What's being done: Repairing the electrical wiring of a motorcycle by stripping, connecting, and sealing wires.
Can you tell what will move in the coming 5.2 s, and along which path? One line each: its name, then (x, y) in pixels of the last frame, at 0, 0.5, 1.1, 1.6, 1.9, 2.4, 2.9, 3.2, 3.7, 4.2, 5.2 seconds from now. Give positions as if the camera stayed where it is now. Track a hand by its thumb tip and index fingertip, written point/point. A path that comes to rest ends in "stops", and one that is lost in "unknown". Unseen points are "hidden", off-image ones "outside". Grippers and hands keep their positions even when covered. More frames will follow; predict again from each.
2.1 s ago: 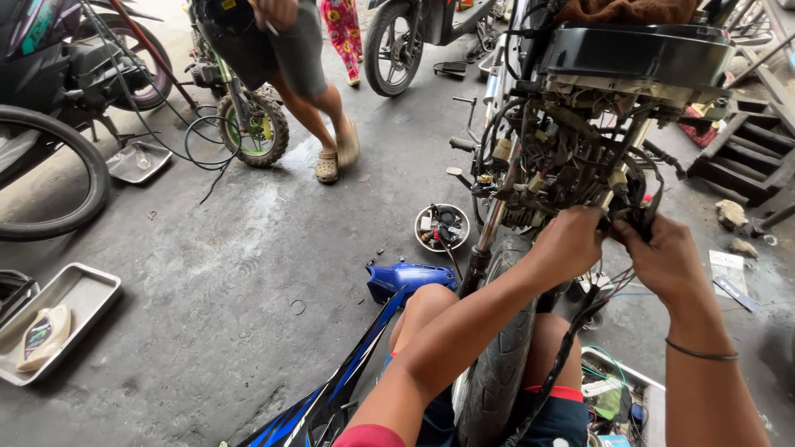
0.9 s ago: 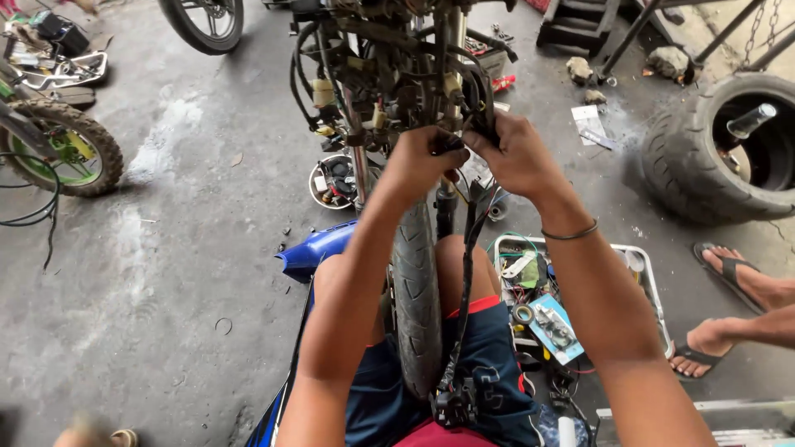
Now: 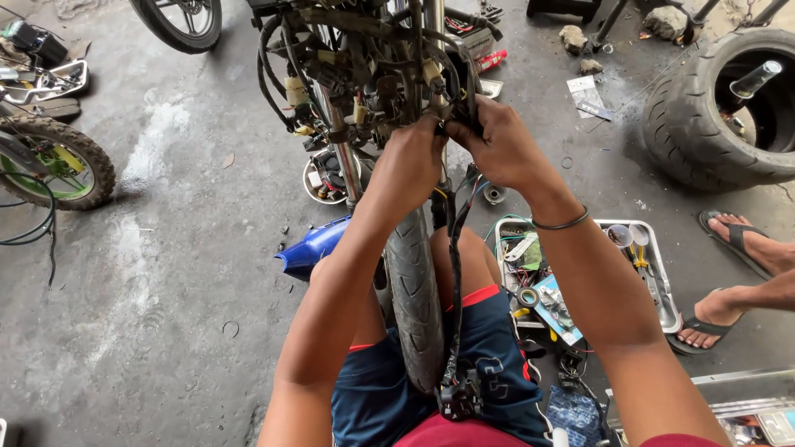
small metal bulb socket: hidden (434, 115) (439, 126) (434, 128) (435, 129) (437, 129) hidden hidden hidden (443, 136) (445, 127)
left hand: (437, 139)/(443, 129) (434, 110)/(439, 119) (436, 140)/(440, 125) (438, 136)/(436, 140) (435, 140)/(437, 123) (451, 148)/(446, 134) (451, 148)/(441, 134) (448, 146)/(444, 140) (430, 121)/(436, 135) (439, 141)/(440, 136) (439, 135)/(436, 122)
right hand: (446, 119)/(448, 117) (448, 119)/(443, 110) (449, 121)/(465, 137) (440, 127)/(448, 127) (444, 126)/(453, 130) (446, 127)/(457, 130) (443, 126)/(453, 131) (449, 127)/(453, 127) (441, 125)/(448, 123) (466, 119)/(479, 99) (444, 135)/(443, 129)

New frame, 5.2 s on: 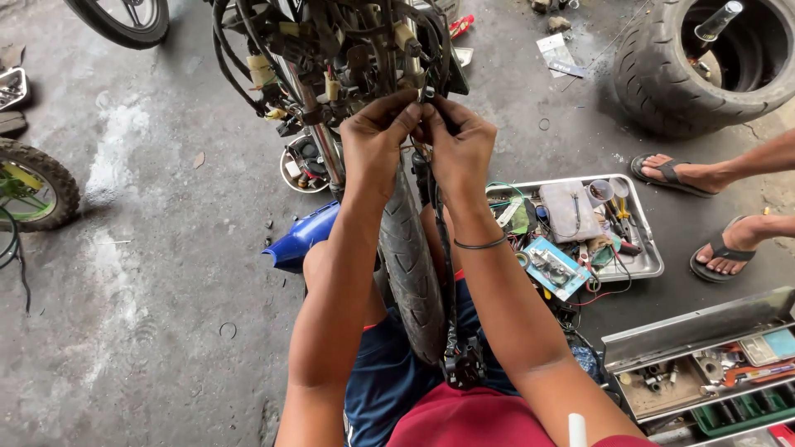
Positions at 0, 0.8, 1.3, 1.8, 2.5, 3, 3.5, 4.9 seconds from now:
black wiring harness with switch: (440, 223) hidden hidden hidden hidden hidden hidden (448, 251)
left hand: (422, 105)/(416, 91) (437, 98)/(418, 94) (431, 94)/(416, 90) (444, 105)/(440, 110) (425, 95)/(432, 104) (427, 109)/(412, 108) (421, 103)/(406, 107) (324, 307)/(324, 296)
right hand: (426, 105)/(424, 99) (418, 113)/(420, 102) (430, 110)/(430, 107) (429, 119)/(429, 131) (432, 117)/(430, 123) (423, 132)/(425, 156) (438, 126)/(432, 155) (539, 326)/(541, 323)

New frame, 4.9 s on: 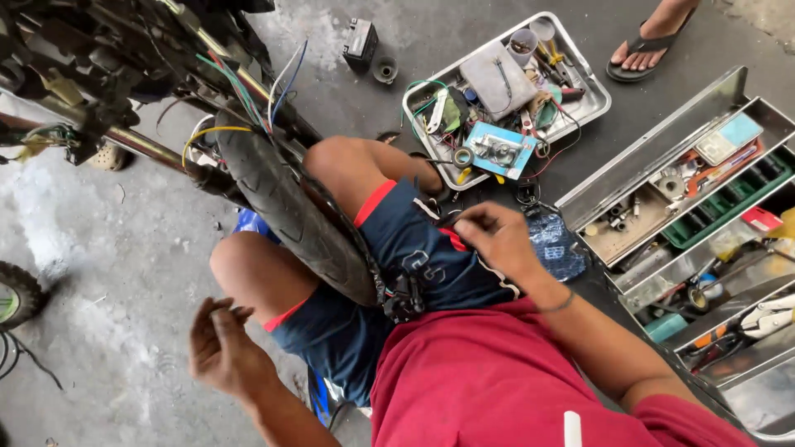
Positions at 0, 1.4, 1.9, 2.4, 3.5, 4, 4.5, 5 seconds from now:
roll of black electrical tape: hidden hidden hidden hidden (408, 183) (313, 253) (257, 248) (262, 240)
right hand: (457, 226)/(459, 222) (449, 202)/(453, 194) unknown

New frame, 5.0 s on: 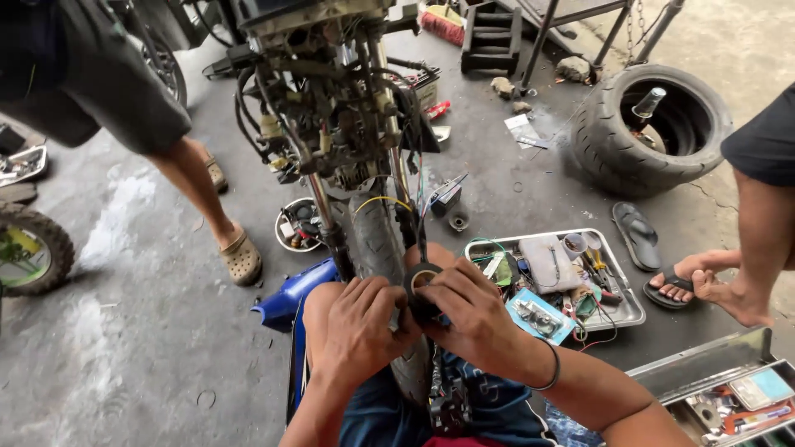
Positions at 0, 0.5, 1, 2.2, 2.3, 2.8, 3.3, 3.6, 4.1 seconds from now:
roll of black electrical tape: (425, 287) (435, 280) (452, 308) (491, 306) (490, 302) (475, 278) (466, 284) (467, 281) (461, 288)
left hand: (401, 300)/(400, 304) (421, 303)/(411, 280) (399, 299)/(397, 299) (394, 313)/(400, 298) (386, 329)/(397, 316) (435, 295)/(431, 268) (434, 297)/(436, 271) (436, 296)/(438, 271) (441, 306)/(438, 289)
right hand: (413, 306)/(420, 293) (423, 293)/(432, 283) (446, 335)/(441, 308) (462, 307)/(463, 307) (463, 304)/(464, 306) (448, 284)/(451, 279) (440, 290)/(441, 285) (438, 286)/(441, 283) (435, 302)/(430, 290)

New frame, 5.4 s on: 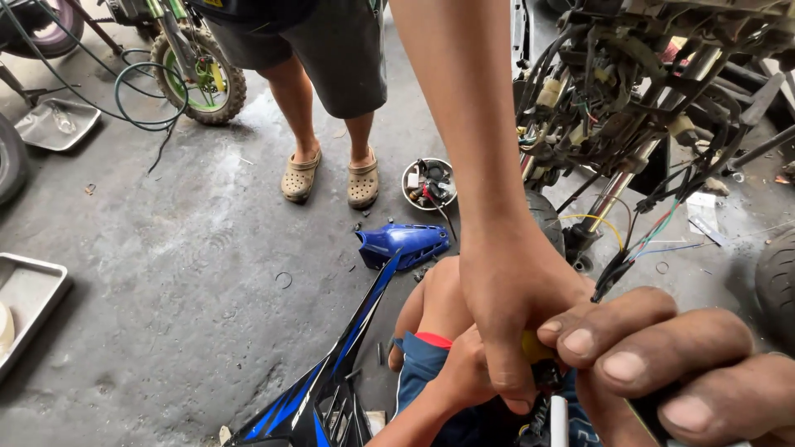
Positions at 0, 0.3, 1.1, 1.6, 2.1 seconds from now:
roll of black electrical tape: (652, 412) (640, 413) (617, 402) (601, 395) (596, 387)
left hand: (522, 364)/(525, 335) (527, 372)/(515, 358) (484, 383)/(508, 369) (511, 378)/(511, 378) (519, 387)/(515, 388)
right hand: (671, 436)/(690, 421) (591, 389)/(677, 414) (571, 376)/(645, 398) (615, 399)/(628, 398) (550, 351)/(625, 382)

